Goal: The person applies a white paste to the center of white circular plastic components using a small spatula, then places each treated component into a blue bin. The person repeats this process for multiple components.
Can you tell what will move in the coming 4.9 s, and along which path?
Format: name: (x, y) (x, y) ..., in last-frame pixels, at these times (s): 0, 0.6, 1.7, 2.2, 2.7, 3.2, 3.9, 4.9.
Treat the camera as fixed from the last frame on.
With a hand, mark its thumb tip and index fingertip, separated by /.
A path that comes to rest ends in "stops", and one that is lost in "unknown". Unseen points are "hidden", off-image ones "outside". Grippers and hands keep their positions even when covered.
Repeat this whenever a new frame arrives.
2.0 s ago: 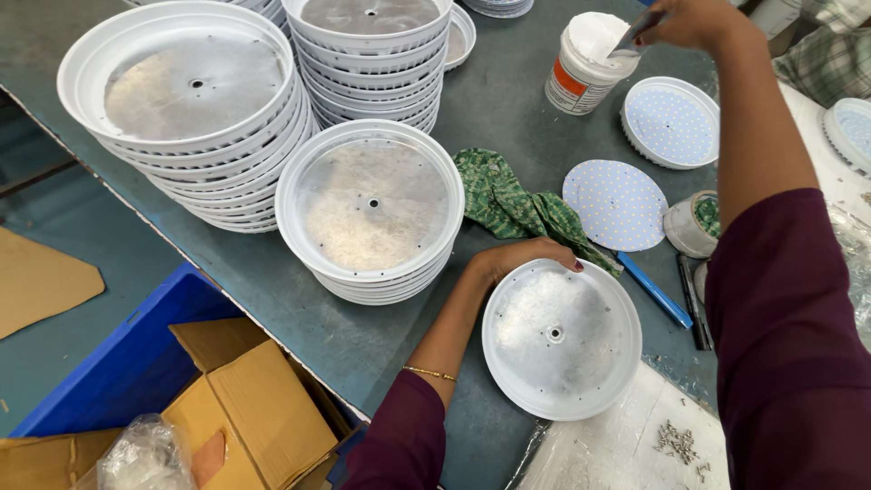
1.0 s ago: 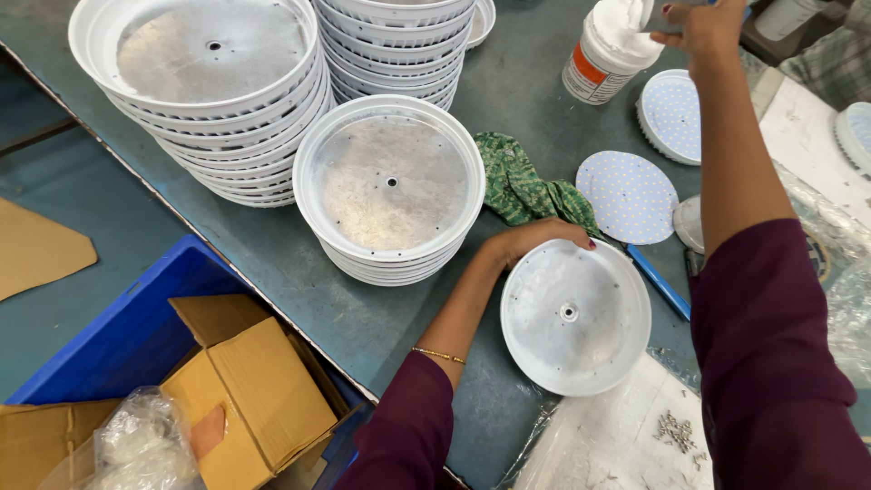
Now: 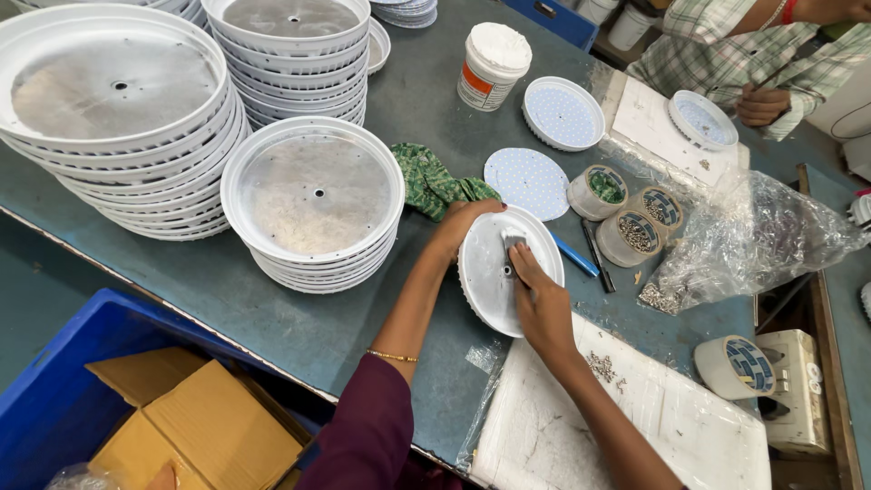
small metal spatula: (514, 245) (565, 254) hidden (563, 300) (558, 337) (547, 339) (568, 315) (592, 282)
white round lamp housing: (509, 271) (527, 276) (533, 280) (536, 285) (542, 291) stops
left hand: (499, 204)/(504, 216) (535, 216)/(534, 222) (545, 218)/(538, 226) (554, 224)/(546, 227) (565, 236)/(555, 238) (560, 233)/(551, 238) (563, 236)/(552, 239) (565, 246)/(559, 240)
right hand: (518, 282)/(512, 249) (577, 249)/(579, 260) (541, 344)/(519, 331) (559, 305)/(559, 285) (541, 337)/(540, 318) (547, 345)/(541, 323) (560, 317)/(562, 297) (577, 279)/(577, 278)

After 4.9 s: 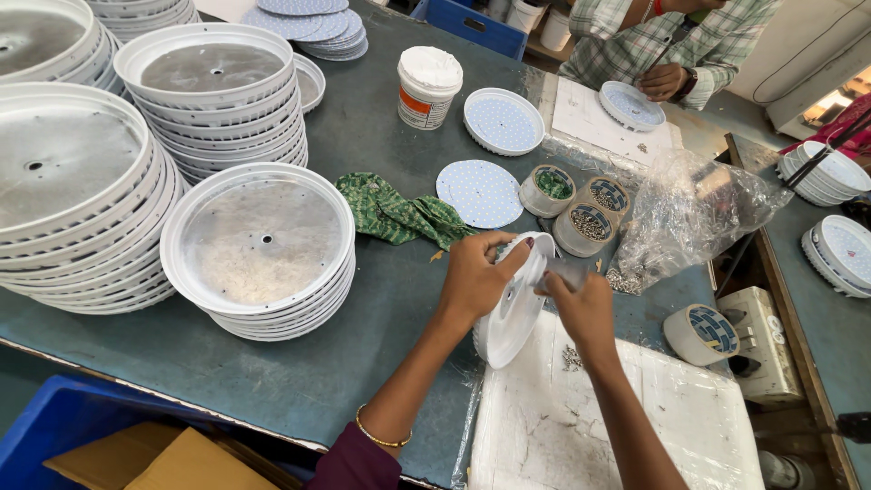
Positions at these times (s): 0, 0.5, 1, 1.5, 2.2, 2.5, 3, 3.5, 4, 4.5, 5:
small metal spatula: (561, 276) (485, 335) (500, 293) (529, 286) (518, 327) (525, 343) (505, 325) (555, 269) (539, 264) (567, 257) (563, 255)
white round lamp housing: (513, 298) (511, 295) (505, 297) (505, 296) (505, 295) (511, 298) (511, 301) (486, 324) stops
round LED board: (479, 193) (479, 193) (479, 193) (479, 193) (479, 193) (479, 193) (479, 193) (479, 193) (479, 193) (477, 194) (501, 142)
left hand: (526, 247)/(521, 242) (509, 242)/(508, 245) (497, 242)/(497, 243) (493, 242)/(496, 241) (491, 241)/(492, 240) (499, 245)/(498, 241) (497, 253)/(499, 248) (417, 247)/(402, 255) (479, 221)/(451, 152) (488, 217)/(449, 155) (496, 158)/(440, 106)
right hand: (546, 276)/(546, 275) (484, 350)/(476, 323) (508, 304)/(500, 281) (525, 294)/(521, 272) (516, 330)/(510, 308) (519, 351)/(512, 330) (499, 327)/(489, 313) (564, 265)/(551, 262) (548, 262)/(535, 262) (576, 253)/(562, 250) (574, 252)/(559, 251)

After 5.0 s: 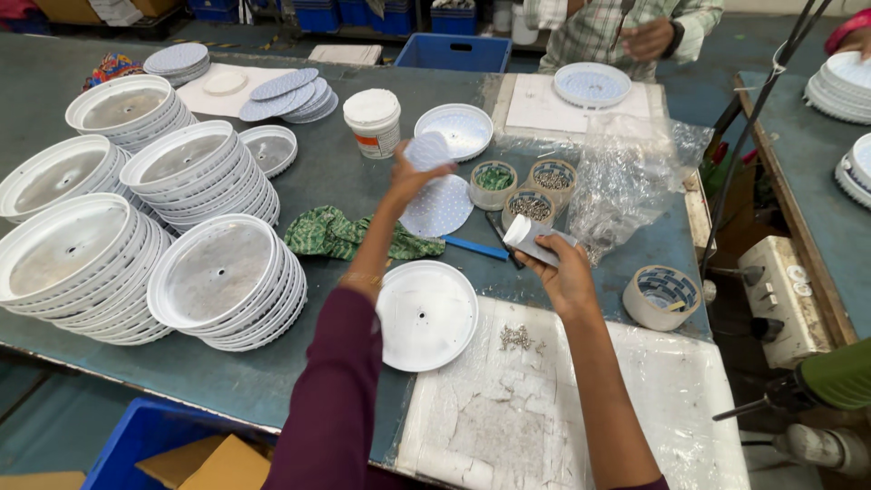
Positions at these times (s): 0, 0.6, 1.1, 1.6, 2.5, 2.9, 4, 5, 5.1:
small metal spatula: (538, 242) (457, 140) (382, 98) (392, 85) (402, 105) (402, 195) (537, 252) (552, 320) (554, 320)
round LED board: (427, 152) (349, 214) (344, 213) (349, 211) (349, 210) (360, 209) (444, 269) (509, 363) (512, 367)
left hand: (458, 165)/(406, 133) (327, 211)/(377, 186) (335, 215)/(383, 189) (338, 215)/(389, 191) (338, 213)/(387, 186) (346, 209)/(387, 184) (448, 297)/(499, 205) (478, 387)/(514, 279) (485, 389)/(518, 280)
right hand: (547, 237)/(535, 239) (450, 138)/(450, 133) (382, 96)/(369, 90) (377, 78)/(376, 75) (397, 102)/(397, 99) (395, 198)/(387, 181) (522, 257)/(523, 246) (539, 321)/(535, 316) (540, 322)/(535, 317)

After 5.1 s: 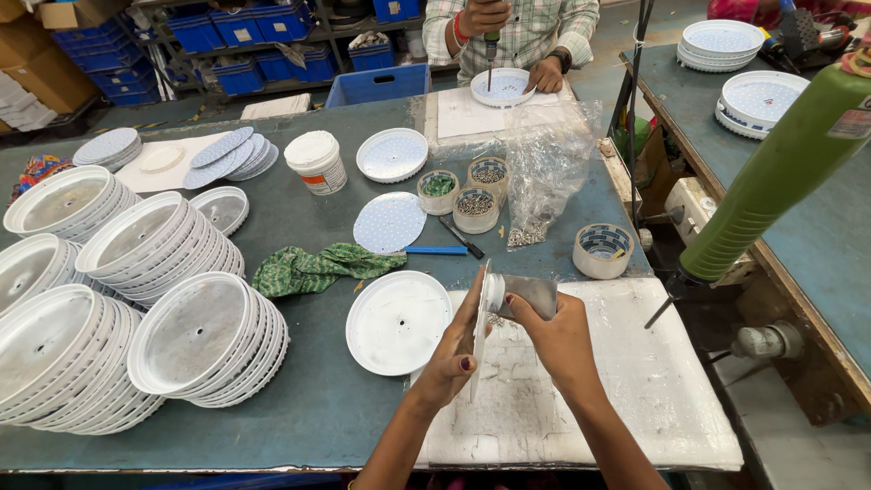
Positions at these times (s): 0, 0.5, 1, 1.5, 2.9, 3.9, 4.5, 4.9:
small metal spatula: (523, 295) (506, 322) (504, 387) (501, 324) (492, 329) (488, 375) (511, 370) (499, 340)
round LED board: (480, 327) (485, 324) (469, 311) (464, 309) (458, 320) (450, 322) (447, 313) (453, 311)
left hand: (471, 365)/(481, 268) (461, 322)/(488, 296) (410, 290)/(487, 279) (433, 305)/(471, 279) (419, 322)/(465, 303) (397, 310)/(455, 289) (390, 305)/(447, 284) (421, 318)/(447, 278)
right hand: (510, 300)/(506, 298) (499, 330)/(496, 301) (501, 382)/(479, 359) (497, 332)/(488, 310) (486, 338)/(476, 316) (493, 380)/(473, 356) (509, 371)/(493, 350) (489, 349)/(490, 338)

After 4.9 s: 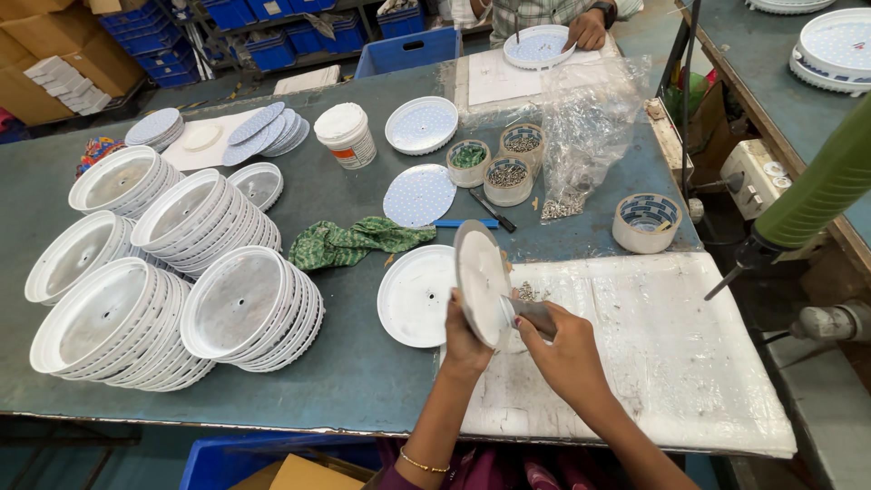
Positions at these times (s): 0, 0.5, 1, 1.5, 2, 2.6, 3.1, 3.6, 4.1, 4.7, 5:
small metal spatula: (531, 316) (540, 261) (513, 344) (532, 319) (523, 341) (514, 278) (517, 274) (511, 301) (560, 309) (521, 354) (532, 353)
round LED board: (483, 286) (505, 297) (502, 299) (489, 306) (473, 294) (484, 305) (493, 312) (500, 309) (501, 303) (478, 289) (468, 287)
left hand: (450, 292)/(477, 252) (476, 309)/(498, 270) (456, 298)/(510, 280) (431, 291)/(493, 272) (417, 291)/(476, 260) (440, 316)/(483, 289) (449, 315)/(497, 297) (453, 302)/(500, 290) (445, 293)/(506, 272) (417, 289)/(470, 253) (408, 287)/(465, 253)
right hand: (520, 324)/(521, 313) (530, 271)/(532, 257) (511, 347)/(497, 321) (536, 328)/(517, 304) (525, 351)/(509, 318) (521, 295)/(511, 269) (522, 280)/(509, 253) (511, 309)/(496, 282) (560, 321)/(539, 294) (529, 360)/(511, 336) (549, 360)/(529, 345)

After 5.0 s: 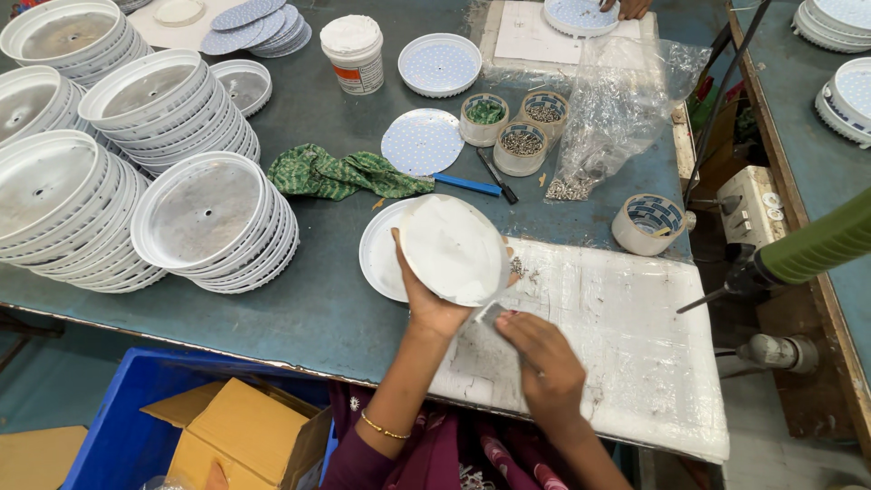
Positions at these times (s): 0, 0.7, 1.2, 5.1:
small metal spatula: (504, 328) (611, 301) (603, 312) (542, 302)
round LED board: (453, 250) (421, 250) (415, 260) hidden
left hand: (392, 237)/(458, 214) (457, 276)/(421, 218) (372, 281)/(363, 267) (425, 202)/(424, 198)
right hand: (518, 338)/(504, 320) (606, 301)/(609, 287) (594, 312)/(595, 294) (544, 309)/(544, 295)

